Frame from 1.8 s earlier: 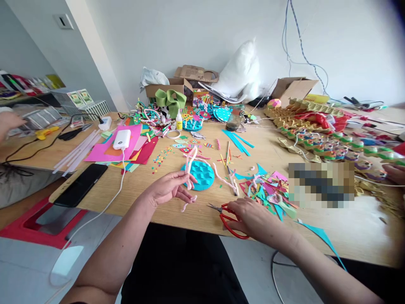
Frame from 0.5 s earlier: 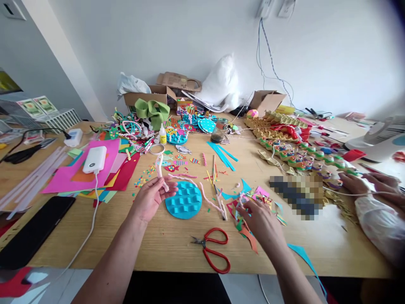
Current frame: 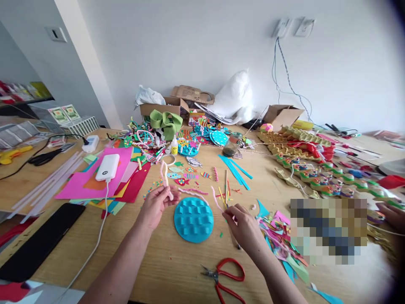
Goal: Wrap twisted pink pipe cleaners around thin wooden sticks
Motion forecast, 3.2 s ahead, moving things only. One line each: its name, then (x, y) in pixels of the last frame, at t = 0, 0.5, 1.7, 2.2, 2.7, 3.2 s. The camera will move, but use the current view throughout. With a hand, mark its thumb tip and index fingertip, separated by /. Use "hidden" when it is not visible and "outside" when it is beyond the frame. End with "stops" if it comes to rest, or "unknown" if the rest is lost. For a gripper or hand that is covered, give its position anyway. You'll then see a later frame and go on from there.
bunch of pale pink pipe cleaners: (166, 181) (173, 185) (163, 179) (167, 185) (175, 189) (178, 234)
short pale pink pipe cleaner: (216, 202) (176, 185) hidden hidden hidden hidden
two-tone pink pipe cleaner pieces: (192, 193) hidden (184, 189) (172, 185) (180, 188) (182, 234)
left hand: (173, 188)/(177, 189) (180, 194)/(183, 202) (172, 190)/(174, 191) (173, 191)/(177, 192) (178, 201)/(179, 206) (177, 247)/(177, 258)
right hand: (225, 213)/(224, 219) (177, 191)/(179, 194) (179, 180)/(180, 183) (172, 175)/(175, 177) (172, 189)/(170, 191) (184, 197)/(179, 207)

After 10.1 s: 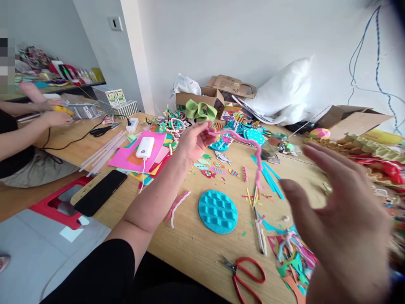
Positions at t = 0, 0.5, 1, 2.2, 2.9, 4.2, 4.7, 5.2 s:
long bright pink pipe cleaner: (248, 142) (232, 217) (233, 231) (247, 243) (246, 268) (230, 252) (225, 254) (225, 236)
left hand: (207, 124)/(212, 124) (206, 176)/(206, 175) (200, 186)/(199, 185) (210, 205)/(208, 204) (215, 208)/(213, 207) (229, 222)/(228, 218) (225, 217)/(220, 218) (214, 201)/(207, 203)
right hand: (278, 182)/(306, 146) (240, 230)/(233, 244) (247, 246)/(242, 258) (258, 247)/(248, 235) (256, 232)/(242, 230) (233, 240)/(237, 260) (234, 242)/(234, 265) (241, 250)/(234, 246)

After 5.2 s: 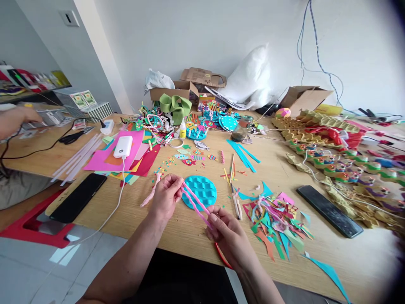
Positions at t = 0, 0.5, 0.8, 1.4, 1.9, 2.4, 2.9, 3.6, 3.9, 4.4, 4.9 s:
long bright pink pipe cleaner: (197, 207) (208, 239) (214, 254) (210, 291) outside outside outside (193, 270) (191, 265) (188, 268) (191, 250)
left hand: (186, 180)/(181, 184) (204, 201)/(202, 206) (206, 214)/(205, 216) (206, 241)/(206, 239) (211, 257)/(206, 260) (213, 266)/(212, 269) (210, 266)/(212, 270) (184, 244)/(186, 237) (173, 234)/(173, 225) (167, 225)/(167, 223) (167, 221)/(168, 219)
right hand: (211, 214)/(207, 214) (216, 214)/(208, 211) (205, 224)/(202, 231) (201, 249)/(197, 258) (202, 268)/(201, 271) (206, 273)/(203, 284) (202, 280)/(198, 288) (198, 284)/(195, 287) (204, 285)/(202, 289) (200, 290)/outside (214, 279)/(211, 280)

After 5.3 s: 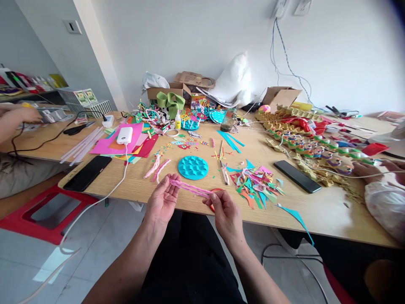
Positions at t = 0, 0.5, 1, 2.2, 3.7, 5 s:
red-handled scissors: (216, 195) (216, 195) (216, 195) (204, 202) (227, 195) hidden
long bright pink pipe cleaner: (191, 188) (195, 216) (191, 217) (192, 194) (178, 204) (169, 162)
left hand: (169, 179)/(169, 175) (183, 193)/(184, 183) (203, 198)/(204, 211) (192, 192)/(195, 201) (186, 189)/(191, 199) (163, 168)/(167, 177)
right hand: (212, 194)/(210, 202) (208, 199)/(213, 208) (214, 191)/(213, 194) (202, 193)/(193, 205) (225, 197)/(227, 196) (175, 149)/(176, 155)

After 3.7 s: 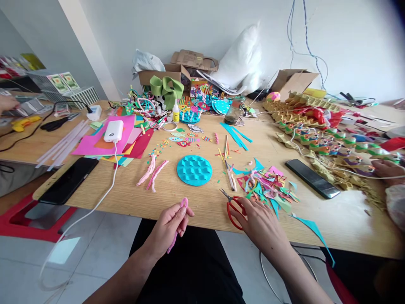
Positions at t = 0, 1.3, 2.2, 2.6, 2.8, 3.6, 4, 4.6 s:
bunch of pale pink pipe cleaners: (149, 171) (149, 171) (149, 166) (156, 170) (156, 169) (114, 162) (111, 162) (136, 157)
long bright pink pipe cleaner: (178, 225) (166, 168) (165, 170) (167, 171) (168, 173) (120, 161) (117, 162) (143, 156)
left hand: (187, 205)/(193, 217) (158, 178)/(163, 187) (146, 174)/(147, 178) (155, 178)/(154, 180) (149, 177)/(153, 179) (123, 160)/(123, 166) (120, 161)/(121, 165) (140, 160)/(143, 163)
right hand: (233, 209)/(235, 206) (172, 153)/(174, 159) (174, 148)/(179, 155) (175, 150)/(180, 158) (177, 150)/(182, 158) (147, 174)/(143, 156) (145, 180)/(144, 162) (141, 161)/(140, 162)

